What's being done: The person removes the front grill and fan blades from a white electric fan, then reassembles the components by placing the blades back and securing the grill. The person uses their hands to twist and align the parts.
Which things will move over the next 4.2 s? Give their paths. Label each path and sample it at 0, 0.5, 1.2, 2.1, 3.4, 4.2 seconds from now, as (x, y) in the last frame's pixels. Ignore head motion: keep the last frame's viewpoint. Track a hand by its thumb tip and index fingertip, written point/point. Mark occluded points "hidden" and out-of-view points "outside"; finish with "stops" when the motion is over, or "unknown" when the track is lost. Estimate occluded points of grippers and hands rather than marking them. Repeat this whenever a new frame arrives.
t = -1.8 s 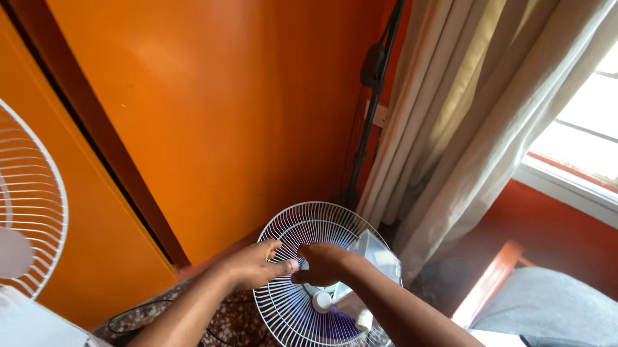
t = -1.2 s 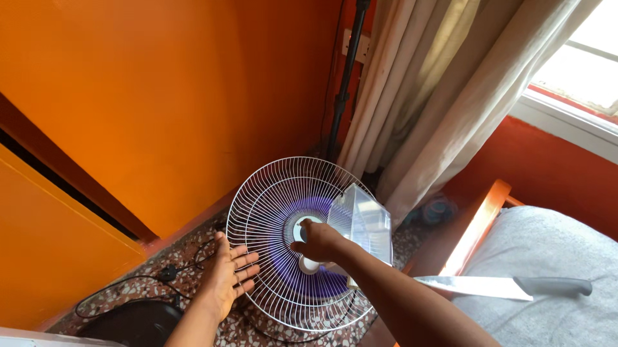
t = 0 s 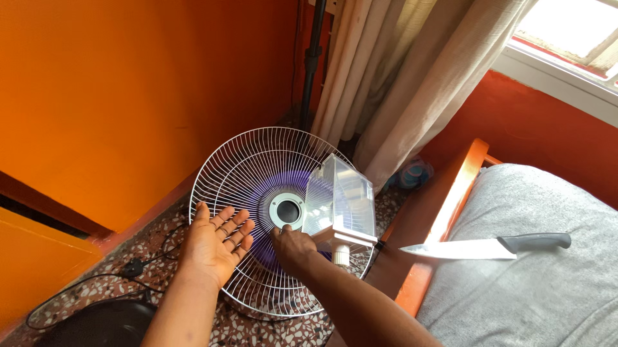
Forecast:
round white blade cap: hidden hidden (244, 209) outside hidden hidden
left hand: (200, 203)/(232, 210) (196, 203)/(228, 209) (221, 200)/(228, 204) unknown
right hand: (290, 247)/(278, 227) (292, 254)/(274, 225) (245, 196)/(252, 196) unknown

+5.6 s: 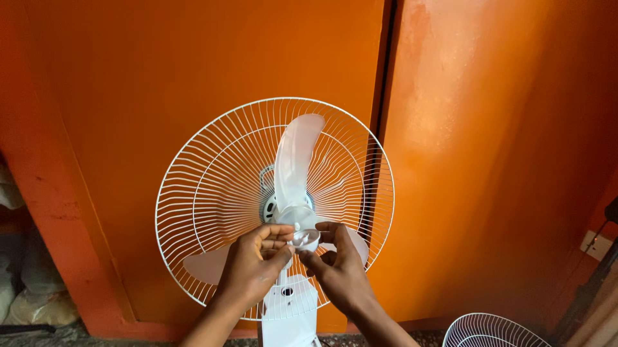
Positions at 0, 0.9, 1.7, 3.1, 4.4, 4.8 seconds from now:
round white blade cap: (305, 240) (297, 225) stops
left hand: (292, 249)/(292, 231) (290, 234)/(280, 220) (288, 230)/(285, 219) (289, 233)/(285, 224) (285, 230)/(285, 222) (286, 233)/(280, 220)
right hand: (301, 253)/(315, 230) (301, 226)/(312, 231) (299, 220)/(309, 231) (297, 226)/(312, 232) (294, 249)/(298, 218) (300, 237)/(311, 220)

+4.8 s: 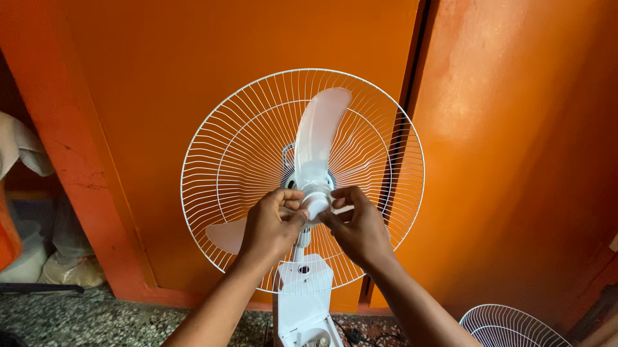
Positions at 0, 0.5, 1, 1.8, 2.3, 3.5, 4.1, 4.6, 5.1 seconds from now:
round white blade cap: (317, 205) (318, 206) (321, 206) (317, 205) (316, 203) (312, 204) (315, 199) (315, 194) (312, 191)
left hand: (309, 211)/(302, 198) (291, 193)/(302, 205) (285, 186)/(303, 203) (299, 198)/(302, 201) (306, 206)/(297, 201) (300, 204)/(298, 199) (301, 203)/(302, 209) (300, 197)/(294, 191) (292, 202)/(288, 186)
right hand: (323, 216)/(334, 200) (334, 207)/(332, 209) (339, 209)/(334, 208) (328, 211)/(330, 209) (326, 207)/(327, 206) (322, 213)/(326, 215) (307, 213)/(328, 184) (306, 207)/(325, 184) (302, 205)/(322, 181)

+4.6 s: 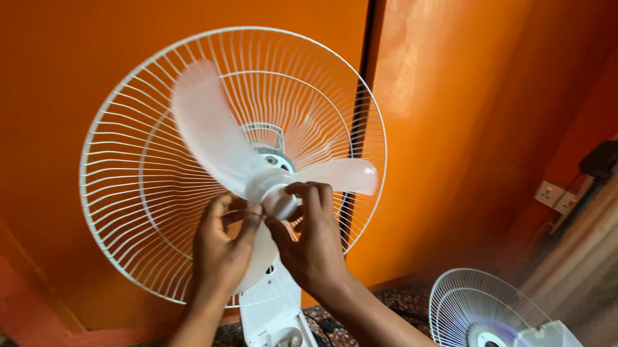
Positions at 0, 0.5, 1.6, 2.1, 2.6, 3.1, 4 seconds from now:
left hand: (260, 208)/(250, 201) (250, 215)/(240, 194) (246, 226)/(248, 199) (233, 220)/(252, 203) (199, 208)/(249, 194) (199, 209)/(251, 199) (278, 226)/(266, 188)
right hand: (270, 221)/(290, 187) (265, 219)/(285, 184) (276, 221)/(266, 194) (268, 214)/(275, 181) (275, 219)/(276, 181) (266, 211)/(286, 171) (292, 187)/(276, 239)

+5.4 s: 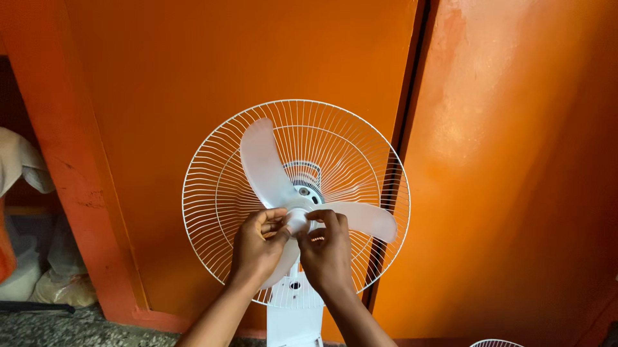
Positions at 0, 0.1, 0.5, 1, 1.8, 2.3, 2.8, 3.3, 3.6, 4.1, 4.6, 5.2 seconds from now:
round white blade cap: (296, 222) (297, 221) (297, 222) (296, 222) (295, 215) stops
left hand: (290, 230)/(284, 212) (291, 230)/(285, 212) (292, 230)/(286, 213) (291, 228)/(289, 210) (289, 224)/(289, 202) (291, 220)/(289, 200) (286, 216)/(291, 198) (284, 215)/(290, 198) (280, 218)/(274, 202) (280, 222)/(271, 208) (264, 219)/(264, 215) (280, 212)/(277, 203)
right hand: (300, 232)/(309, 217) (298, 233)/(309, 220) (296, 234)/(309, 220) (295, 235)/(309, 222) (302, 244)/(303, 220) (324, 237)/(304, 223) (321, 242)/(301, 228) (321, 241)/(296, 228) (322, 237)/(300, 224) (333, 235)/(299, 224) (345, 231)/(306, 223) (337, 236)/(301, 228)

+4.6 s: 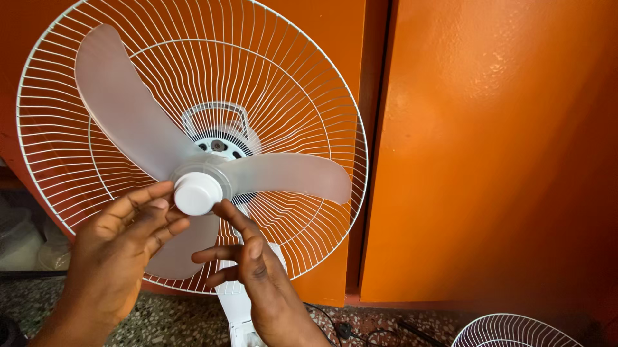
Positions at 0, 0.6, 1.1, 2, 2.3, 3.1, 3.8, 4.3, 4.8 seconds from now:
left hand: (156, 203)/(169, 192) (183, 191)/(187, 173) (184, 195)/(181, 185) (169, 185)/(185, 171) (176, 193)/(181, 175) (172, 202)/(179, 189) (173, 202)/(183, 192) (71, 182)/(164, 180) (61, 178)/(167, 170)
right hand: (258, 235)/(225, 206) (242, 243)/(219, 214) (243, 246)/(229, 204) (239, 253)/(226, 203) (232, 242)/(220, 209) (287, 219)/(236, 185) (262, 235)/(224, 191) (249, 237)/(219, 200) (226, 255)/(207, 210)

